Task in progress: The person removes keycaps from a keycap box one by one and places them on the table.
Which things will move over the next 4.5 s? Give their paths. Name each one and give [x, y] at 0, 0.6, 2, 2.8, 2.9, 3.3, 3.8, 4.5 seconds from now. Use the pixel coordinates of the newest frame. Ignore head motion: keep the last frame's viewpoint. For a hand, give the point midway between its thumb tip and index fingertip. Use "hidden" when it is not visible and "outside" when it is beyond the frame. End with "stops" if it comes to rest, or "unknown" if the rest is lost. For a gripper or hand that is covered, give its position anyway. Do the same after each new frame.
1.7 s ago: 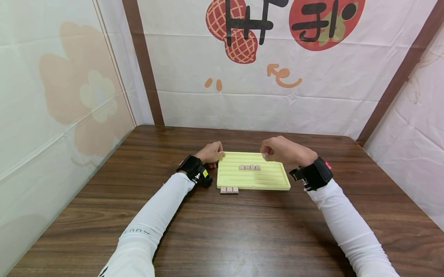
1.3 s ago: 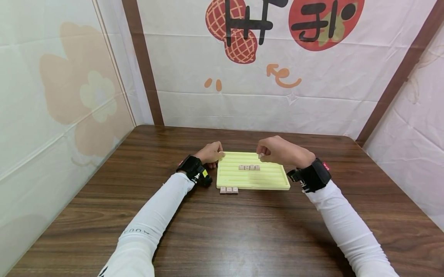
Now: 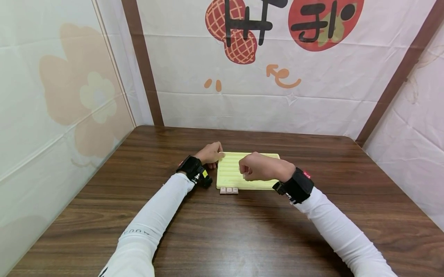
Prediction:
pink keycap: [245, 176] hidden [242, 192] stops
right hand: [236, 176] [236, 183] [235, 188] [232, 190] [232, 190] [231, 190] [231, 185] [237, 164]

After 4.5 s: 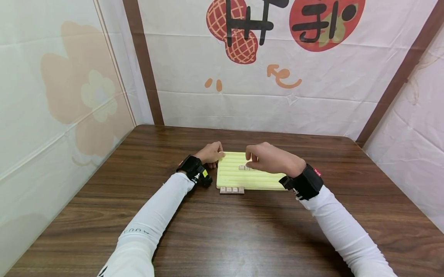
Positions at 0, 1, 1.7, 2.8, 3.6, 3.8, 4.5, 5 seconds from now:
right hand: [237, 164] [245, 158] [246, 162] [245, 169] [245, 169] [246, 169] [246, 168] [249, 164]

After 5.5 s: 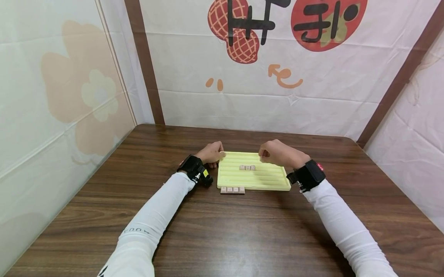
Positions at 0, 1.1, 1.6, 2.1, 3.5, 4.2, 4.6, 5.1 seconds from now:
pink keycap: [262, 159] [258, 158] [253, 168] [250, 181] [249, 191] stops
right hand: [251, 159] [247, 159] [244, 170] [242, 181] [241, 189] stops

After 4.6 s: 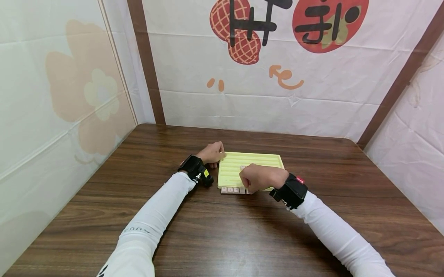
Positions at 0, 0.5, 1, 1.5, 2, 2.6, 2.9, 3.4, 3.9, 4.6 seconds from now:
right hand: [243, 187] [241, 187] [240, 188] [238, 179] [242, 160] [243, 160] [242, 165] [242, 168] [246, 169] [246, 169]

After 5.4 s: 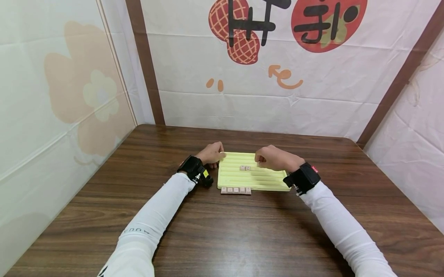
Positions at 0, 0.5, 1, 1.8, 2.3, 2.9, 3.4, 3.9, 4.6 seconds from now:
pink keycap: [259, 164] [260, 165] [256, 175] [253, 189] stops
right hand: [248, 165] [248, 166] [247, 176] [247, 186] [247, 186] [247, 189] [246, 190] [246, 189] [241, 181]

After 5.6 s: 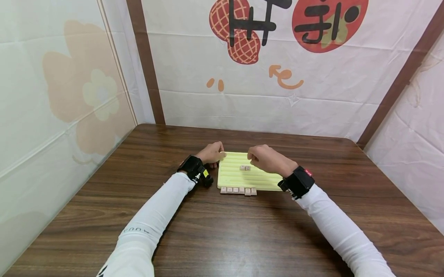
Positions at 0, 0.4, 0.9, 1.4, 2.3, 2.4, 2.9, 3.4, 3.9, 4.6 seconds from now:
pink keycap: [248, 168] [248, 168] [248, 168] [247, 168] [248, 167] [248, 167] [252, 164] [259, 157] [267, 151] [268, 168]
right hand: [242, 162] [241, 164] [242, 165] [240, 169] [242, 166] [243, 166] [242, 164] [247, 158] [256, 153] [257, 170]

